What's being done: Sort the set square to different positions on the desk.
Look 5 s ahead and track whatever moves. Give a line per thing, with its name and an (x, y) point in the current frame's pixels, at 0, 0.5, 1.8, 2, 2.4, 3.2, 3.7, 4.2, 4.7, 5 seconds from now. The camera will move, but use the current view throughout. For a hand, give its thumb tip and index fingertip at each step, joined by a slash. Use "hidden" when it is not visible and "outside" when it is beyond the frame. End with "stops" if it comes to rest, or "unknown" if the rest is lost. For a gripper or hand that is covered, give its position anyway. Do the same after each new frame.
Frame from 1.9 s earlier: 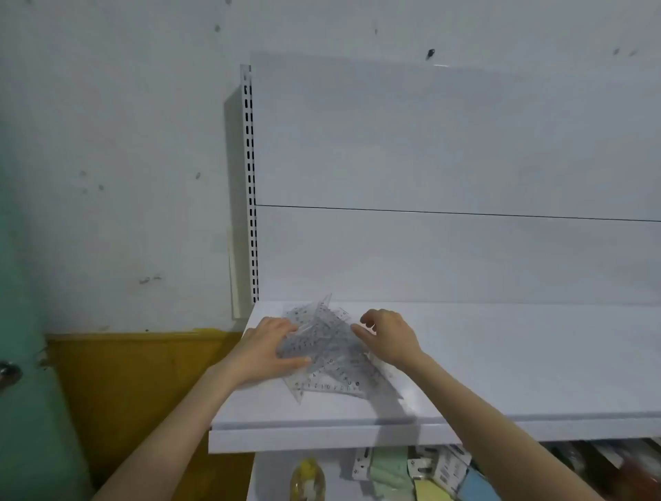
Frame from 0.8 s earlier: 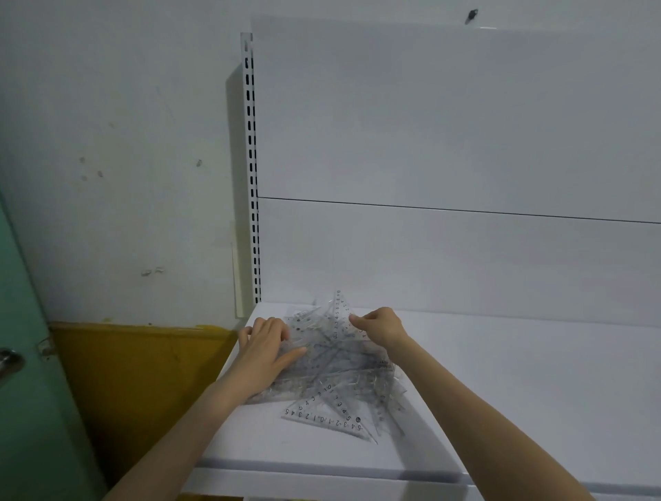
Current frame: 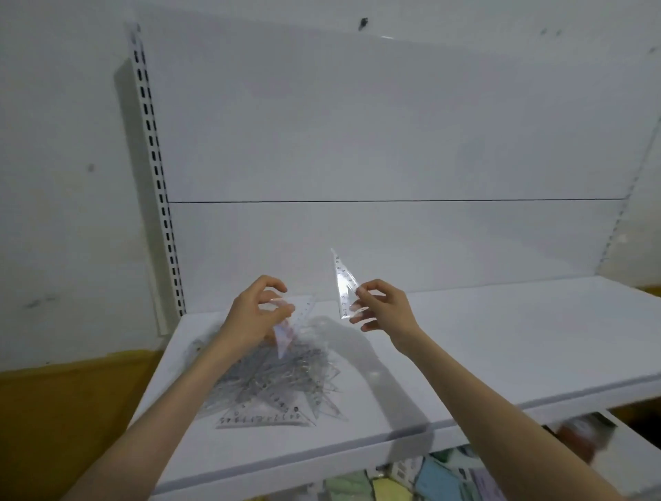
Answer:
long set square with black markings: (346, 292) (492, 319) (543, 331) (554, 331) stops
isosceles set square with black markings: (289, 321) (436, 304) (487, 334) (493, 334) (467, 337) (430, 345) stops
faint clear isosceles set square: hidden hidden hidden hidden hidden hidden hidden hidden (316, 385) (324, 368)
isosceles set square with black markings: (266, 410) (266, 410) (266, 410) (266, 410) (266, 410) (266, 410) (266, 410) (266, 410) (276, 402) (266, 384)
left hand: (292, 305)/(287, 293) (420, 314)/(425, 289) (486, 350)/(474, 315) (492, 348)/(479, 314) (463, 348)/(439, 311) (383, 353)/(370, 330) (227, 361)/(218, 346) (274, 420)/(259, 376) (275, 400)/(269, 377) (266, 381)/(259, 375)
right hand: (358, 289)/(358, 297) (513, 314)/(507, 319) (566, 319)/(555, 314) (535, 323)/(521, 323) (484, 325)/(473, 323) (459, 319)/(442, 309) (359, 314)/(343, 317) (281, 396)/(315, 370) (313, 390)/(320, 376) (328, 363)/(330, 370)

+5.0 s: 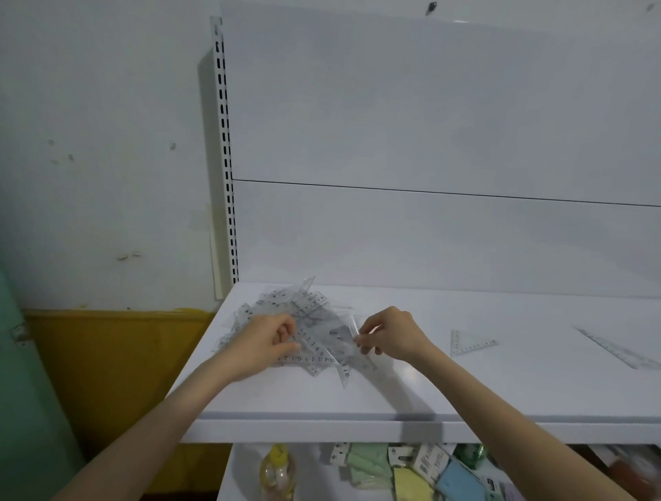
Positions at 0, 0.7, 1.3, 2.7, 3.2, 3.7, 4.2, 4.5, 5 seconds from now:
faint clear isosceles set square: (354, 343) (359, 320) (474, 341) (475, 339) (475, 339) (475, 339) hidden hidden hidden
isosceles set square with black markings: (299, 349) (300, 306) (391, 298) (476, 341) (480, 341) stops
left hand: (300, 346)/(295, 340) (286, 307)/(286, 302) (371, 294)/(380, 290) (420, 328)/(424, 320) (296, 310)/(309, 304) (256, 334)/(264, 327) (261, 327)/(253, 314) (262, 331)/(261, 327) (281, 317)/(277, 320)
right hand: (359, 340)/(360, 347) (373, 319)/(372, 327) (495, 324)/(493, 332) (496, 344)/(487, 341) (423, 308)/(413, 307) (336, 348)/(344, 330) (370, 337)/(366, 335) (367, 333)/(363, 332) (377, 335)/(373, 333)

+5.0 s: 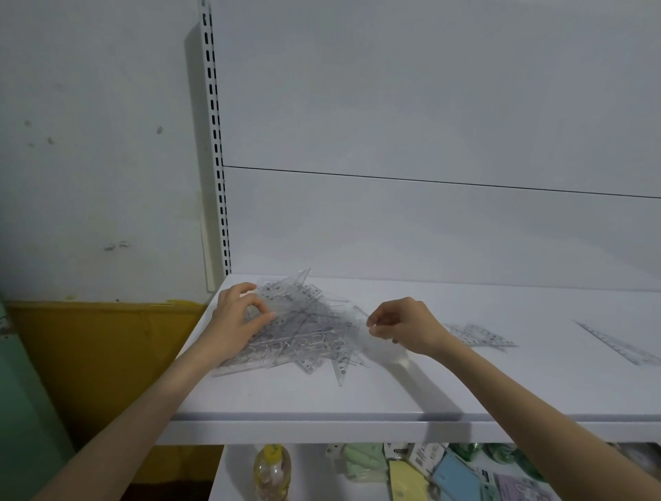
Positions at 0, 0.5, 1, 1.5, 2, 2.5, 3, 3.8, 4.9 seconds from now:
faint clear long set square: (372, 336) (370, 328) (405, 324) (559, 333) (635, 341) (638, 346) stops
faint clear long set square: (274, 294) (273, 271) (343, 281) (460, 302) (547, 332) (619, 351) outside hidden hidden
left hand: (274, 312)/(270, 315) (263, 274)/(266, 271) (333, 279)/(332, 282) (447, 299)/(466, 290) (537, 328)/(558, 323) (610, 342)/(645, 337) (601, 343)/(598, 333) (464, 320)/(459, 315) (268, 353)/(256, 312)
right hand: (374, 330)/(371, 329) (381, 324)/(377, 326) (427, 322)/(427, 328) (583, 335)/(570, 324) (656, 341)/(634, 333) outside/(652, 323) outside (602, 310)/(584, 291) (318, 337)/(316, 320)

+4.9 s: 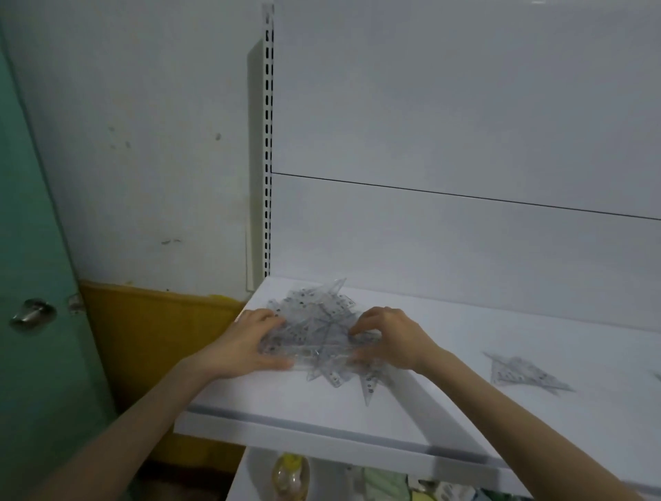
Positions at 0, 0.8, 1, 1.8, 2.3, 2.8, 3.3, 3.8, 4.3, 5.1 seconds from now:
faint clear isosceles set square: hidden (345, 316) (366, 310) (588, 389) (529, 366) (527, 367) (527, 367) (527, 367) hidden hidden
isosceles set square with black markings: hidden (273, 309) (288, 302) (457, 345) (461, 367) (523, 372) (530, 369) stops
clear straight stencil ruler: (315, 354) (315, 354) (315, 354) (315, 354) (315, 354) (315, 354) (315, 354) (315, 354) (315, 354) (307, 341)
left hand: (296, 360)/(289, 317) (283, 322)/(274, 286) (291, 316)/(286, 276) (445, 361)/(457, 319) (453, 381)/(462, 338) (517, 390)/(519, 346) (470, 361)/(466, 328) (414, 343)/(421, 325) (258, 317)/(261, 312) (282, 359)/(289, 327)
right hand: (348, 350)/(347, 332) (355, 314)/(362, 311) (378, 298)/(380, 298) (598, 372)/(597, 376) (531, 360)/(528, 360) (556, 396)/(539, 348) (559, 369)/(562, 374) (557, 356)/(530, 335) (428, 317)/(404, 307) (349, 349)/(348, 338)

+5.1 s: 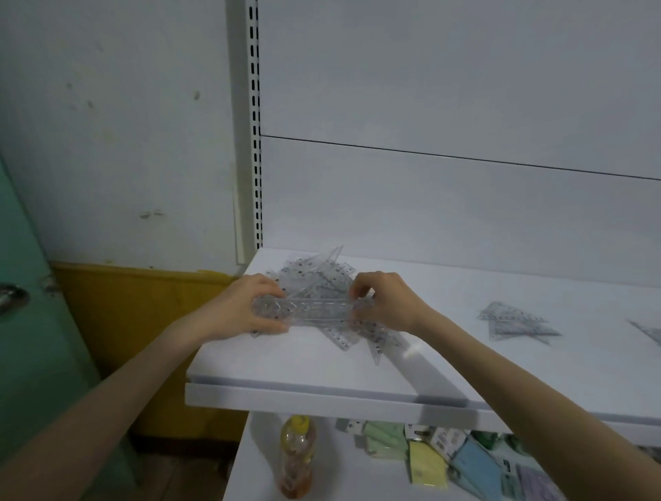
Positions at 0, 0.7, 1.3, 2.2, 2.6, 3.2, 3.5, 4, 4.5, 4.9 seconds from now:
clear straight stencil ruler: (313, 309) (332, 295) (384, 262) outside outside outside stops
clear straight stencil ruler: (308, 312) (323, 302) (365, 289) outside outside outside outside outside hidden hidden
left hand: (290, 327)/(293, 296) (299, 315)/(297, 280) (314, 292)/(322, 283) (657, 294)/outside outside outside outside outside (637, 320)/(633, 311) (432, 299)/(431, 291)
right hand: (355, 314)/(353, 304) (387, 296)/(385, 298) (427, 282)/(432, 286) outside outside outside outside outside outside (578, 297)/(567, 267)

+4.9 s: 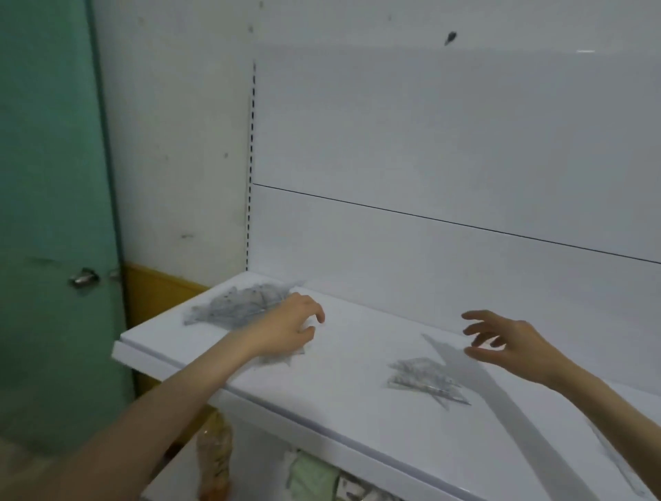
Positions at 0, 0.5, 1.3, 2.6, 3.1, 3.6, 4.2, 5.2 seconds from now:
faint clear isosceles set square: hidden hidden (294, 313) (432, 372) (431, 376) (415, 371) (415, 371) hidden
clear straight ruler with black numbers: hidden hidden (229, 302) (342, 310) (358, 324) (385, 371) (606, 485) outside
left hand: (316, 324)/(324, 319) (226, 300)/(231, 294) (216, 310)/(221, 295) (314, 320)/(322, 305) (329, 332)/(338, 318) (359, 371)/(374, 357) (514, 444)/(537, 433) outside
right hand: (460, 355)/(460, 323) (286, 297)/(296, 298) (296, 297)/(299, 302) (457, 373)/(453, 368) (444, 383)/(437, 368) (416, 396)/(411, 370) outside outside

